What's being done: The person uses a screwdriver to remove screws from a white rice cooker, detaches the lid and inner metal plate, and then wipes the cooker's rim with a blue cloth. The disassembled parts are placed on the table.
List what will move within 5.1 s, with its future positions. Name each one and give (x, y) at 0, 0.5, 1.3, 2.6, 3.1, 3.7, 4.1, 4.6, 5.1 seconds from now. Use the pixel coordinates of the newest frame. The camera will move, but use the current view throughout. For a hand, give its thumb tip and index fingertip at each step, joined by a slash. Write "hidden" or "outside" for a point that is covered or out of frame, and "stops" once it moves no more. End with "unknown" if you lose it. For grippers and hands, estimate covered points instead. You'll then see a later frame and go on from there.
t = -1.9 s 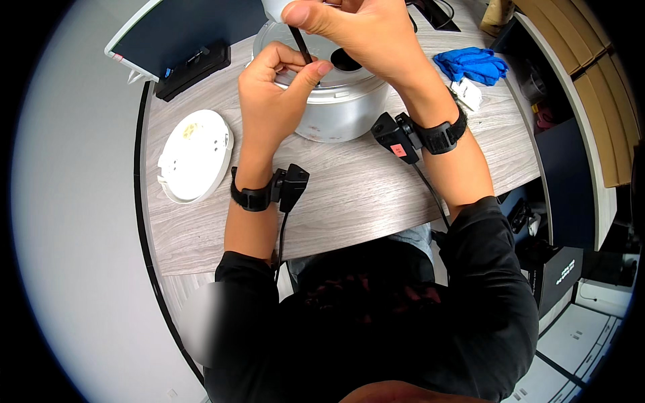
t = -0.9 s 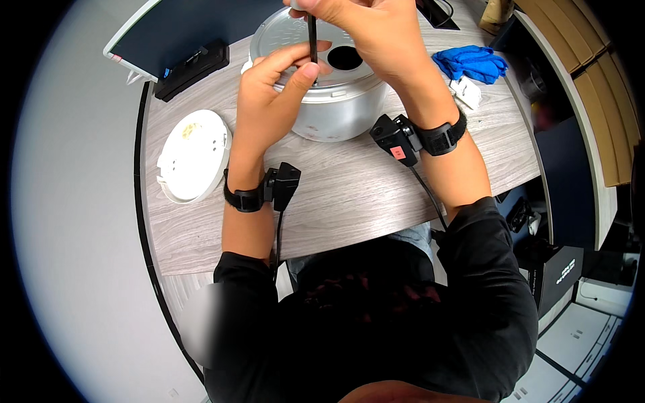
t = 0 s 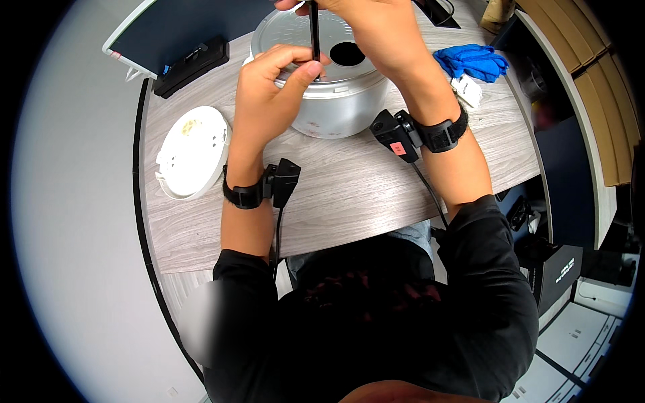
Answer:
gray-handled screwdriver: (314, 20) (317, 21) (323, 22) (501, 97) (490, 120) (480, 99) (386, 71) (382, 66) (419, 54)
white rice cooker: (328, 79) (328, 79) (328, 79) (328, 79) (328, 79) (328, 79) (328, 79) (322, 70) (346, 73)
left hand: (324, 68)/(323, 61) (317, 76)/(321, 64) (321, 80)/(313, 73) (447, 128)/(444, 122) (454, 114)/(454, 109) (433, 152)/(443, 133) (302, 126)/(304, 103) (273, 100)/(278, 56) (349, 128)/(347, 88)
right hand: outside outside outside (509, 81)/(509, 81) (491, 103)/(489, 105) (474, 92)/(470, 83) (364, 91)/(360, 61) (366, 76)/(359, 54) (406, 24)/(397, 13)

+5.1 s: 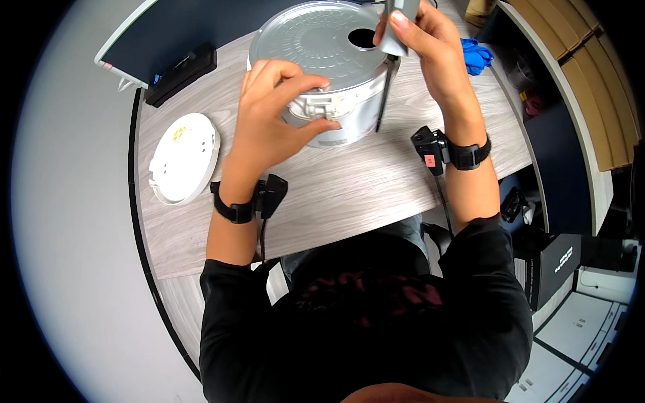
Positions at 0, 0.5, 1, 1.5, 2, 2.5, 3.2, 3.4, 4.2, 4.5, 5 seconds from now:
gray-handled screwdriver: (394, 48) (364, 22) (355, 22) (348, 23) (356, 27) (349, 28) (347, 32) (346, 34) (355, 36) (358, 39) (348, 39)
white rice cooker: (324, 73) (352, 82) stops
left hand: (330, 127)/(325, 87) (347, 75)/(353, 58) (346, 74)/(349, 68) (346, 77)/(351, 65) (352, 76)/(346, 71) (338, 93)/(333, 83) (331, 92)/(326, 80) stops
right hand: (378, 20)/(371, 10) outside outside outside outside outside outside outside outside outside outside

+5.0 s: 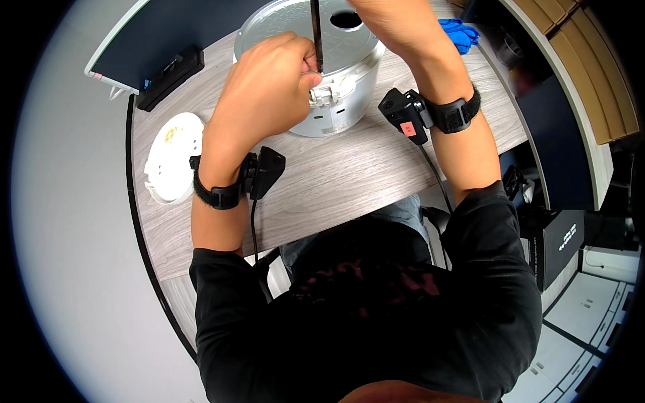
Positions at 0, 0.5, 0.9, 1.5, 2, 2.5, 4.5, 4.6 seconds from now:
gray-handled screwdriver: (315, 22) (314, 23) (317, 23) (318, 23) (314, 26) (322, 28) (329, 31) (330, 30)
left hand: (310, 76)/(303, 69) (312, 76)/(305, 70) (308, 76)/(299, 69) (310, 74)/(303, 65) (317, 74)/(304, 70) (319, 70)/(305, 62) (321, 64)/(304, 58) (320, 63)/(304, 57)

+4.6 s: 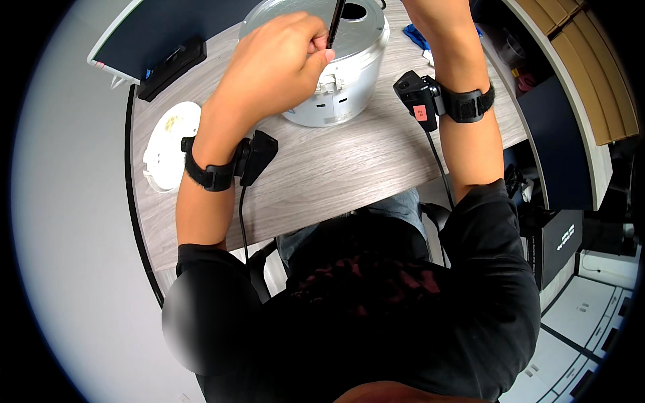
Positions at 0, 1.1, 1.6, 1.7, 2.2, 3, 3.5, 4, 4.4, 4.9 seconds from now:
gray-handled screwdriver: (336, 18) (484, 82) (488, 88) (488, 88) (465, 70) (370, 47) (396, 32) outside outside (319, 0)
white rice cooker: (338, 60) (338, 60) (338, 60) (338, 60) (338, 60) (306, 54) (328, 52) (337, 70) stops
left hand: (324, 52)/(308, 46) (432, 93)/(429, 90) (431, 89)/(430, 87) (432, 89)/(433, 84) (415, 148)/(423, 133) (281, 92)/(271, 55) (344, 96)/(328, 65) (334, 52)/(339, 42) (334, 54)/(340, 44) (329, 48)/(336, 39)
right hand: outside (495, 68)/(503, 62) (496, 75)/(505, 68) (496, 75)/(505, 67) (454, 64)/(456, 37) (349, 68)/(349, 32) outside outside outside outside

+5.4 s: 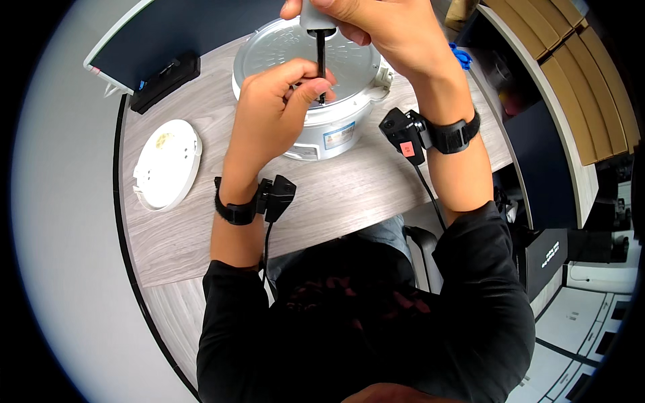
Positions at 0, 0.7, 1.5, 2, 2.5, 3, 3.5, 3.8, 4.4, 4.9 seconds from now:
gray-handled screwdriver: (321, 32) (320, 28) (319, 31) (322, 32) (322, 40) (324, 38) (330, 30) (328, 29) (337, 31) (403, 52)
small metal screw: (322, 105) (322, 104) (322, 104) (323, 104) hidden hidden hidden hidden hidden (358, 108)
left hand: (325, 80)/(329, 80) (330, 81)/(332, 77) (330, 85)/(328, 82) (333, 86)/(329, 78) (332, 86)/(323, 79) (331, 90)/(326, 83) (333, 93)/(329, 83) (328, 101)/(330, 81) (329, 99)/(334, 75) (364, 115)/(374, 86)
right hand: outside outside (316, 6)/outside (316, 7)/outside (311, 9)/outside (311, 0)/outside outside (313, 3)/outside outside (446, 6)/outside

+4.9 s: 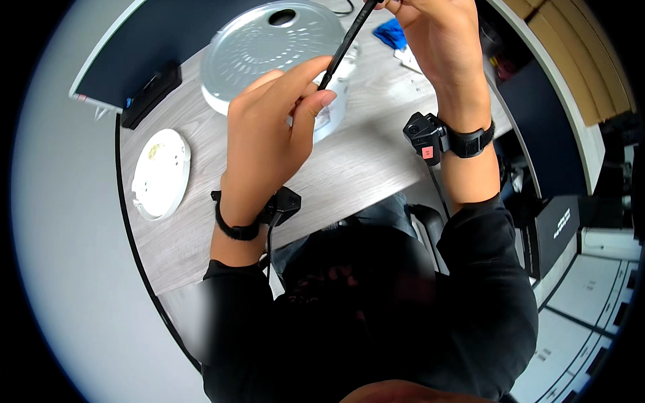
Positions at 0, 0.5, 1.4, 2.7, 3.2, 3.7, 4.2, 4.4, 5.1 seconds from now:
gray-handled screwdriver: (358, 22) (466, 65) (479, 82) (305, 73) (351, 44) (298, 22) (293, 26) (291, 31) (293, 33)
white rice cooker: (284, 55) (284, 55) (284, 55) (271, 85) (301, 76) (309, 84) stops
small metal screw: (319, 90) hidden hidden (399, 86) hidden hidden hidden hidden hidden
left hand: (330, 95)/(334, 63) (411, 113)/(405, 108) (419, 93)/(416, 86) (244, 122)/(227, 91) (327, 117)/(301, 89) (300, 78)/(305, 66) (299, 81)/(299, 75) (300, 84)/(294, 80) (308, 76)/(303, 69)
right hand: outside (480, 51)/(477, 46) (484, 73)/(478, 65) (290, 108)/(289, 86) (331, 4)/(330, 10) outside outside outside (265, 4)/outside

